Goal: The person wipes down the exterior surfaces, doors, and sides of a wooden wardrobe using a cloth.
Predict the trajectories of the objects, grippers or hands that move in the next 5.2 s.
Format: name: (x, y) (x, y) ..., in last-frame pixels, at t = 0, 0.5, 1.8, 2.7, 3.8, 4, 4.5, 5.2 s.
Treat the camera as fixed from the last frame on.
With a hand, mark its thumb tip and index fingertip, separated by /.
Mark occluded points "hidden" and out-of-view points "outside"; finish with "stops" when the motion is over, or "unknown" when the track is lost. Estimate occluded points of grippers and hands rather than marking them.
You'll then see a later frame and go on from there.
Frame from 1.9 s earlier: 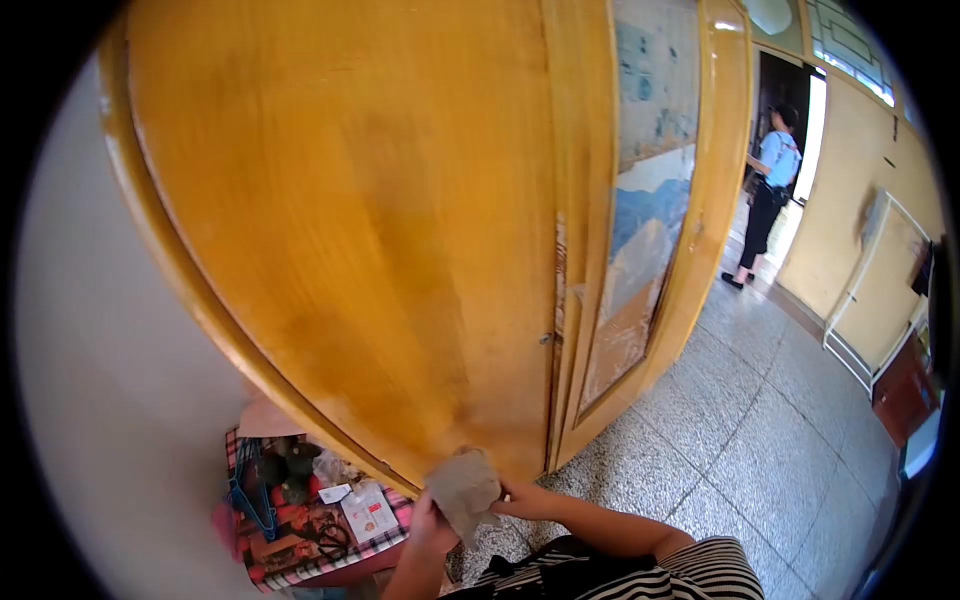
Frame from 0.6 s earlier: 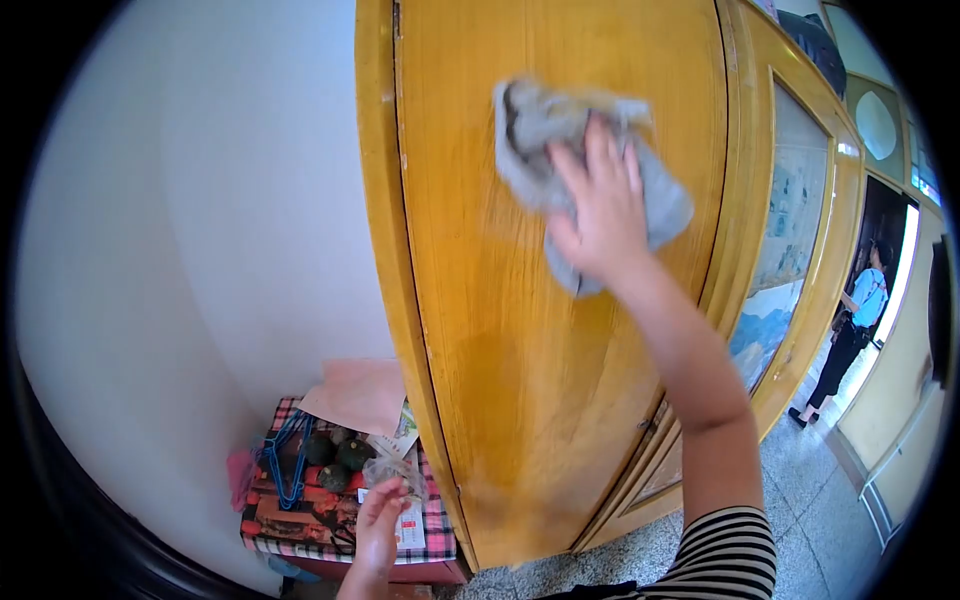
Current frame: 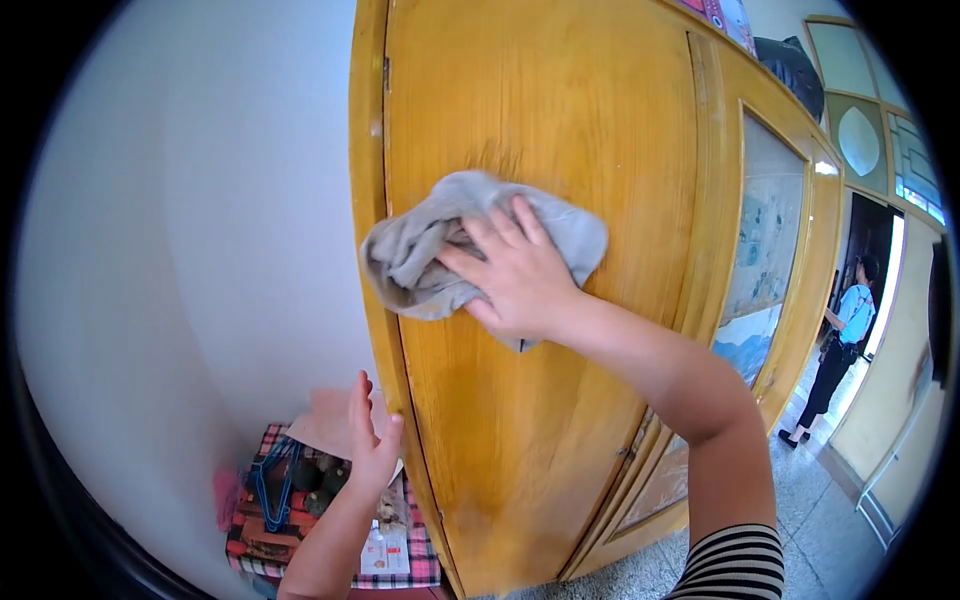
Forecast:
gray cleaning cloth: (480, 247) (412, 25) outside outside (614, 26) (565, 47) (706, 114) (617, 394)
left hand: (397, 415)/(364, 378) (416, 406)/(371, 366) (417, 407)/(373, 368) (419, 410)/(378, 370) (403, 407)/(369, 382) stops
right hand: (477, 286)/(449, 231) (379, 33)/outside outside outside outside (572, 24)/outside (728, 55)/(704, 63) (606, 365)/(602, 350)

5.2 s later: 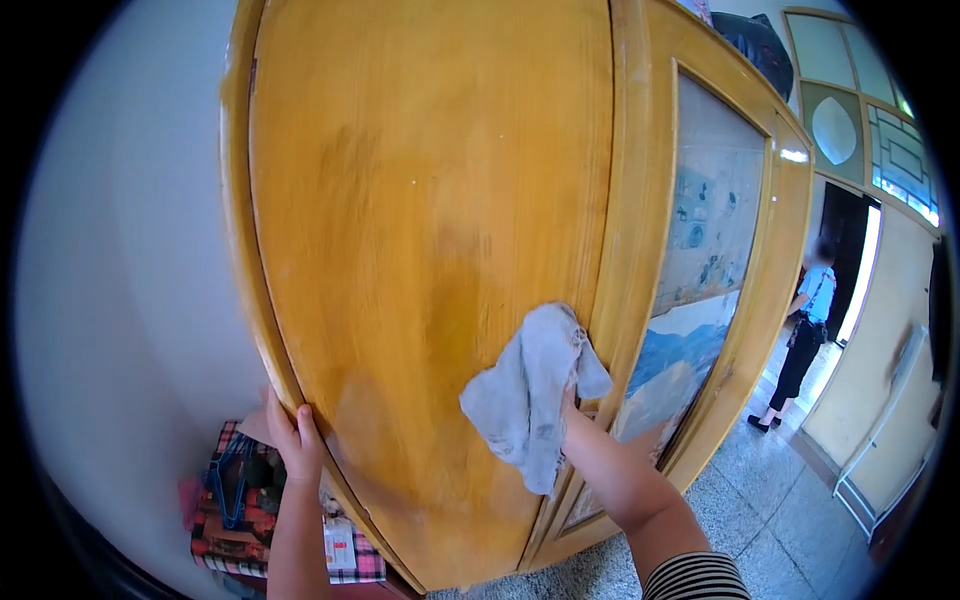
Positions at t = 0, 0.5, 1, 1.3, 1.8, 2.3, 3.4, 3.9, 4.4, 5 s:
gray cleaning cloth: (533, 390) (512, 258) (496, 274) (493, 255) (476, 178) (414, 406) (515, 247) (525, 379) (509, 474) (509, 432)
right hand: (518, 359)/(516, 343) (502, 211)/(498, 175) (504, 220)/(509, 177) (501, 214)/(502, 171) (470, 138)/(481, 86) (401, 410)/(384, 362) (548, 177)/(569, 128) (516, 354)/(548, 314) (490, 475)/(505, 438) (490, 421)/(505, 385)

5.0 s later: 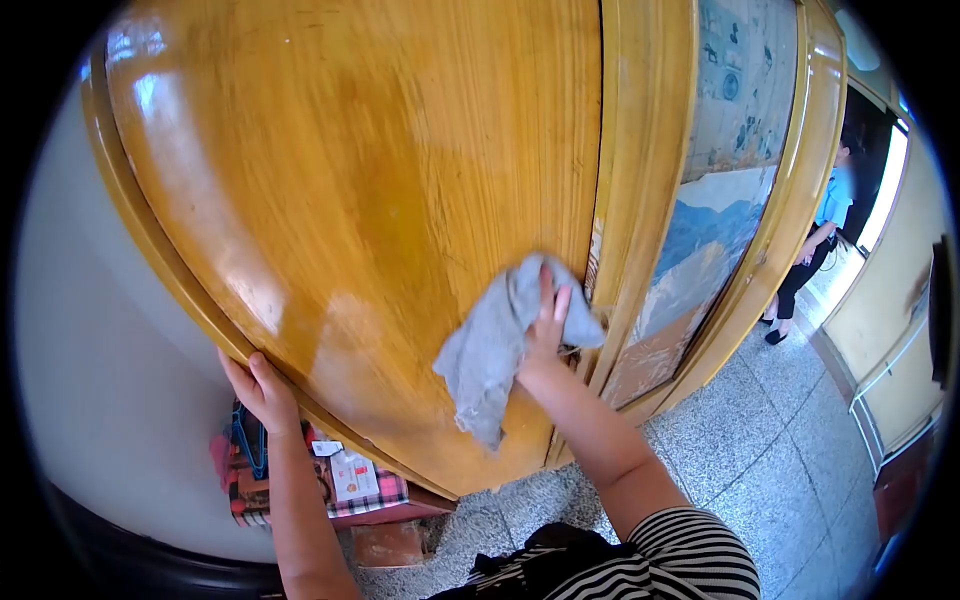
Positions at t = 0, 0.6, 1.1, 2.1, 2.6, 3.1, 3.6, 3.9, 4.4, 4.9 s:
gray cleaning cloth: (506, 339) (539, 505) (488, 511) (487, 465) (496, 324) (481, 365) (469, 401) (469, 387) (485, 377) (492, 381)
left hand: (249, 354)/(222, 336) (399, 465)/(372, 440) (461, 501)/(468, 490) (458, 476)/(474, 458) (476, 513)/(474, 498) (454, 535)/(452, 523) (447, 537)/(445, 525) (436, 534)/(431, 522) (362, 485)/(350, 468) (364, 385)/(341, 354)
right hand: (481, 327)/(495, 279) (531, 476)/(528, 474) (494, 493)/(467, 476) (499, 487)/(497, 449) (491, 350)/(483, 324) (477, 373)/(467, 358) (471, 402)/(454, 395) (473, 396)/(456, 387) (497, 383)/(479, 371) (505, 386)/(490, 366)

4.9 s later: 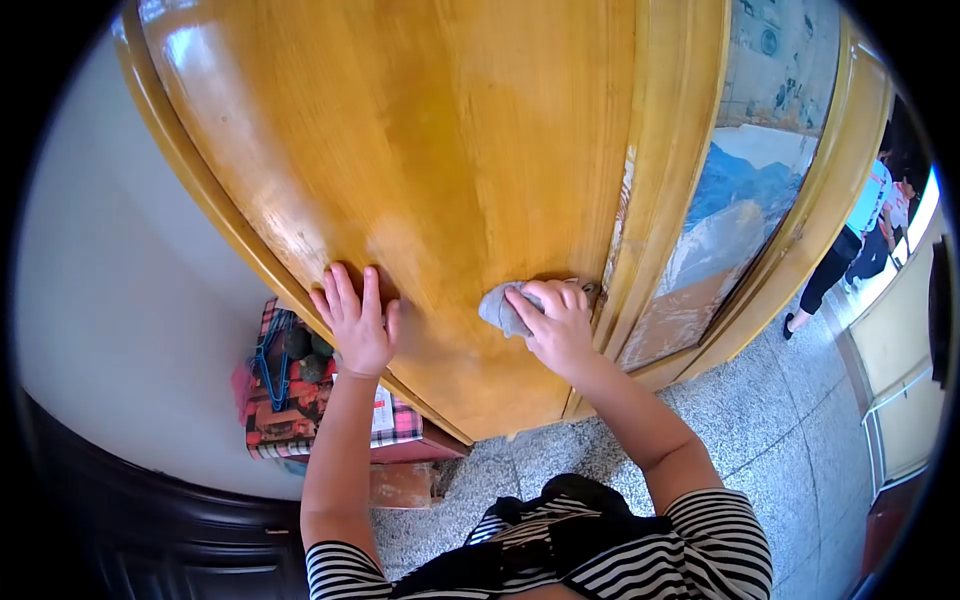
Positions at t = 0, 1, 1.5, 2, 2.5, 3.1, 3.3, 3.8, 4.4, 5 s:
gray cleaning cloth: (514, 307) (510, 319) (609, 79) (577, 293) (584, 95) (570, 339) (573, 296) (550, 334) (510, 204) (345, 300)
left hand: (385, 304)/(364, 270) (396, 303)/(369, 270) (396, 303)/(369, 270) (397, 301)/(371, 268) (398, 301)/(372, 269) (396, 301)/(371, 268) (399, 300)/(374, 266) (399, 300)/(372, 268) (390, 397)/(372, 366) (390, 495)/(376, 478)
right hand: (528, 316)/(513, 290) (524, 329)/(516, 301) (598, 94)/(635, 62) (547, 314)/(555, 292) (560, 135)/(591, 86) (544, 358)/(562, 340) (547, 320)/(565, 294) (535, 353)/(530, 341) (500, 255)/(494, 226) (374, 309)/(347, 304)

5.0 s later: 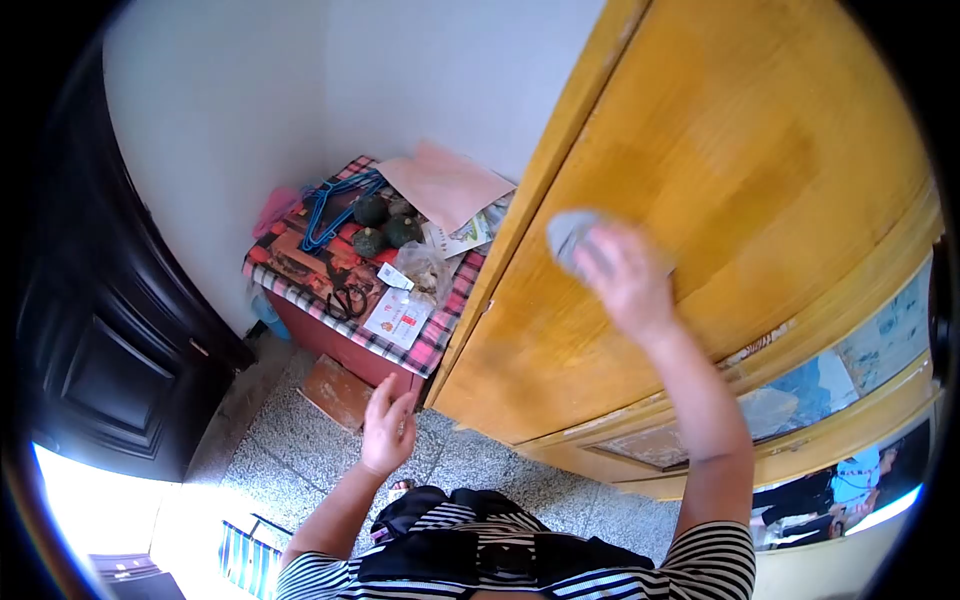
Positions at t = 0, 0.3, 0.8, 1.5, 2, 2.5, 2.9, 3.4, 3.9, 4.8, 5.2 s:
gray cleaning cloth: (585, 244) (579, 130) (467, 284) (476, 306) (511, 102) (526, 123) (438, 340) (469, 419) (612, 484) (528, 423) (468, 355)
left hand: (410, 418)/(414, 395) (427, 423)/(432, 401) (371, 445)/(370, 425) (389, 419)/(394, 401) (408, 424)/(415, 408) (402, 409)/(409, 393) (387, 425)/(392, 407) (435, 430)/(433, 408) (584, 473)/(593, 458) (529, 415)/(515, 403) (464, 349)/(444, 332)
right hand: (601, 273)/(587, 250) (567, 169)/(552, 137) (475, 306)/(456, 290) (462, 328)/(447, 311) (538, 130)/(503, 109) (535, 158)/(506, 128) (442, 351)/(427, 333) (495, 396)/(473, 389) (641, 463)/(621, 456) (753, 418)/(775, 405) (775, 355)/(804, 345)

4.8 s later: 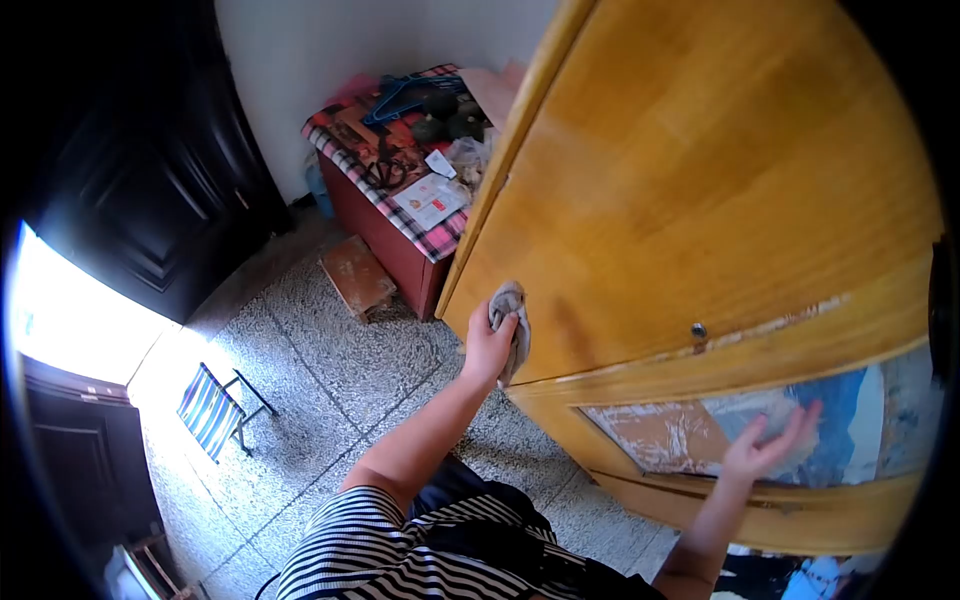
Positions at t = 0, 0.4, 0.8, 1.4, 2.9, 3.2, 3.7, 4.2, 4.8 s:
gray cleaning cloth: (510, 325) (471, 229) (482, 202) (476, 198) (524, 85) (486, 172) (571, 82) (506, 190) (510, 190)
left hand: (512, 315)/(504, 300) (470, 222)/(455, 199) (486, 199)/(476, 180) (484, 206)/(484, 186) (533, 100)/(539, 69) (491, 192)/(496, 159) (561, 113)/(577, 75) (503, 203)/(513, 175) (508, 204)/(509, 175)
right hand: (770, 415)/(802, 404) (818, 334)/(856, 332) (821, 332)/(851, 328) (822, 338)/(847, 326) (826, 338)/(848, 320) (823, 338)/(844, 321) stops

